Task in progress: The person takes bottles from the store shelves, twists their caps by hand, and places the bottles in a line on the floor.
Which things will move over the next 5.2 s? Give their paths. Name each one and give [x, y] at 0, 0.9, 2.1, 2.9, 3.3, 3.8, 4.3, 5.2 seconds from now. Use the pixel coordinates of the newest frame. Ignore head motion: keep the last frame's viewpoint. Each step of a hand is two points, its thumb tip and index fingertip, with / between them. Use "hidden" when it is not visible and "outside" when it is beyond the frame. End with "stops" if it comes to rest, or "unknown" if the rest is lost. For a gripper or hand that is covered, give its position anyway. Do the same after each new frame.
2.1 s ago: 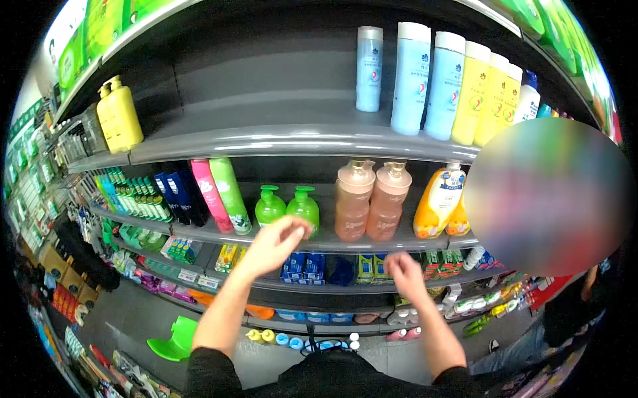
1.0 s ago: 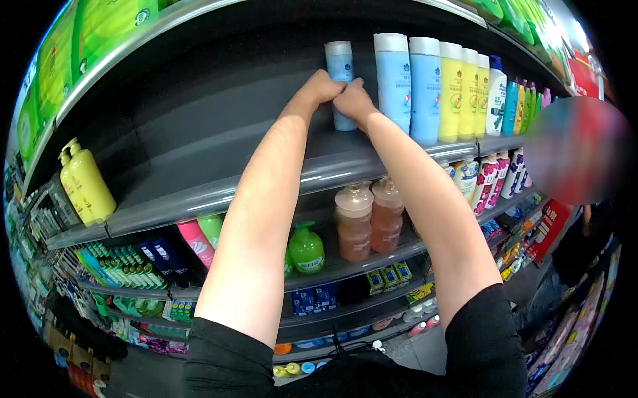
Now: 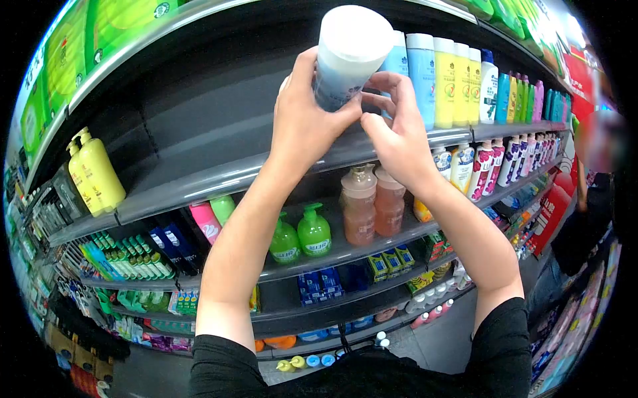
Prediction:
light blue bottle with white cap: [344, 68] [462, 228] [484, 272] [482, 274] [486, 273] [487, 278] [469, 281] [413, 352]
left hand: [356, 99]/[329, 56] [474, 243]/[454, 215] [495, 283]/[475, 263] [495, 270]/[478, 262] [499, 266]/[485, 260] [497, 269]/[484, 265] [484, 288]/[469, 274] [414, 357]/[409, 351]
right hand: [364, 112]/[374, 78] [476, 237]/[470, 213] [496, 273]/[486, 258] [498, 270]/[486, 255] [502, 270]/[490, 254] unknown

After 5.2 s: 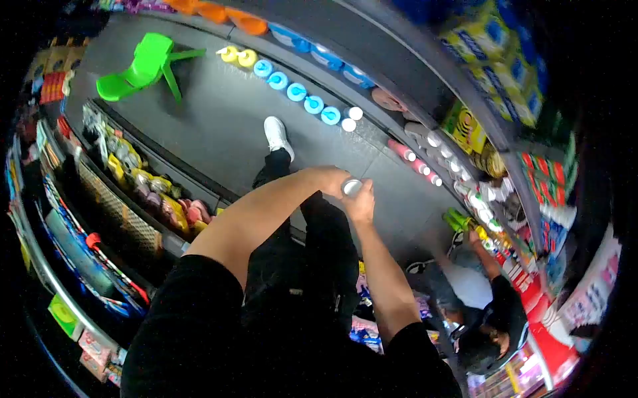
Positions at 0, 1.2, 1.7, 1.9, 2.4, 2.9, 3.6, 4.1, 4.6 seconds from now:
light blue bottle with white cap: [349, 188] [340, 136] stops
left hand: [340, 199]/[348, 182] [332, 148]/[334, 139] [281, 172]/[280, 171] [269, 169]/[267, 168] [237, 211]/[239, 211] unknown
right hand: [342, 192]/[362, 181] [334, 140]/[350, 135] [370, 191]/[370, 193] [377, 204]/[376, 205] [383, 235]/[380, 235] [448, 213]/[442, 213] unknown

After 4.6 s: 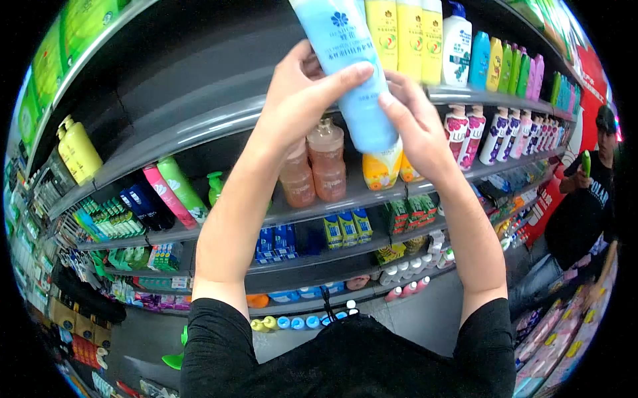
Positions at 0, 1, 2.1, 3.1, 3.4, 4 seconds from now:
light blue bottle with white cap: [349, 68] [394, 211] [385, 235] [397, 253] [398, 263] [397, 257]
left hand: [368, 72]/[349, 50] [405, 219]/[393, 196] [390, 237]/[381, 223] [386, 272]/[384, 238] [382, 283]/[387, 248] [383, 286]/[380, 239]
right hand: [383, 98]/[379, 77] [390, 245]/[408, 214] [373, 269]/[397, 238] [376, 267]/[395, 233] [374, 279]/[385, 243] [368, 267]/[380, 239]

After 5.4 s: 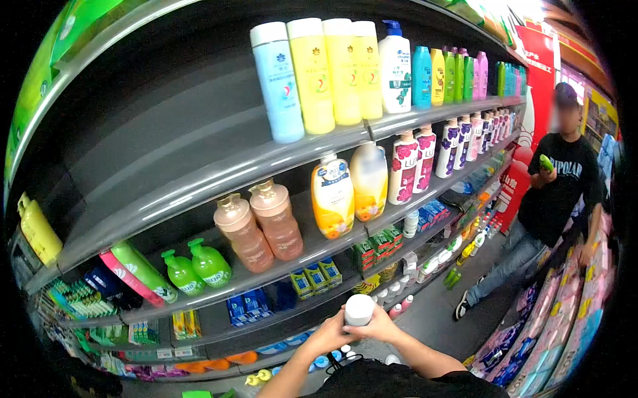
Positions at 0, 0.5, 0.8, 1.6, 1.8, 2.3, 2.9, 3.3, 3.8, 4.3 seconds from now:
light blue bottle with white cap: [358, 313] [393, 302] [394, 313] [384, 344] [378, 345] [367, 346] [349, 336] stops
left hand: [361, 335]/[352, 311] [393, 318]/[382, 299] [398, 327]/[384, 314] [387, 351]/[379, 347] [386, 351]/[377, 350] [374, 348]/[371, 348] [368, 347]/[362, 346] [369, 354]/[367, 354] [360, 379]/[362, 381] [361, 389]/[362, 390]
right hand: [346, 329]/[351, 304] [396, 311]/[395, 288] [399, 319]/[394, 300] [385, 346]/[381, 335] [379, 348]/[374, 337] [369, 349]/[367, 339] [352, 339]/[349, 330] [348, 341]/[344, 331] [394, 344]/[393, 340] [428, 331]/[430, 332]

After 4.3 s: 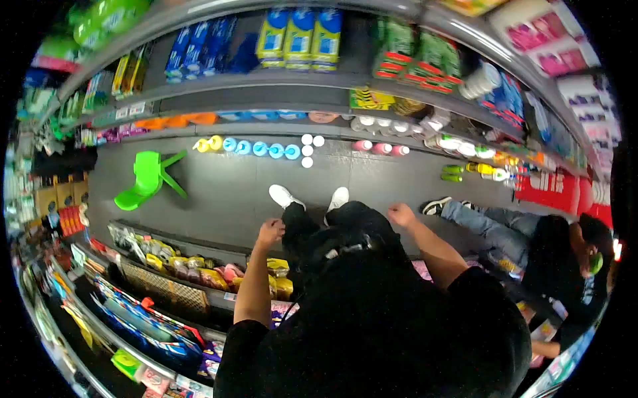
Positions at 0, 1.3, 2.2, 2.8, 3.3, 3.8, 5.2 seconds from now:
left hand: [279, 223]/[281, 222] [241, 134]/[246, 135] unknown
right hand: [389, 213]/[390, 215] [409, 173]/[407, 176] unknown

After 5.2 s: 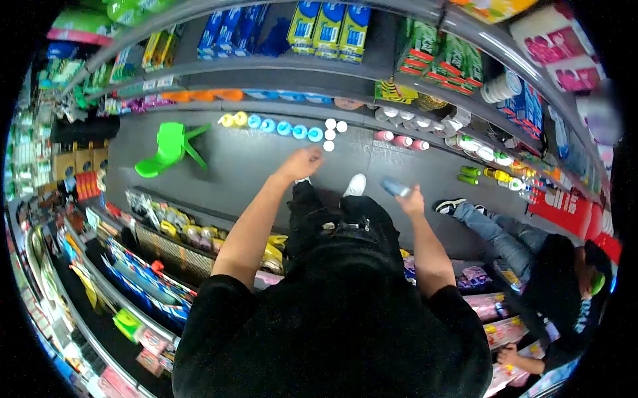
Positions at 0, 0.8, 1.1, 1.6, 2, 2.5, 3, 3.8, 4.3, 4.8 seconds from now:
light blue bottle with white cap: [398, 189] [354, 165] [342, 146] [341, 138] [339, 137] [340, 138] [340, 138] [340, 138] hidden hidden
left hand: [322, 162]/[319, 156] [324, 183]/[323, 185] [339, 171]/[339, 169] [341, 166]/[340, 162] [341, 173]/[342, 171] [300, 189]/[300, 191] [304, 189]/[306, 188] outside unknown
right hand: [395, 198]/[412, 187] [357, 174]/[369, 163] [343, 154]/[354, 142] [339, 144]/[349, 135] [334, 141]/[346, 132] [375, 182]/[380, 184] [392, 189]/[393, 192] [487, 80]/[481, 73] unknown

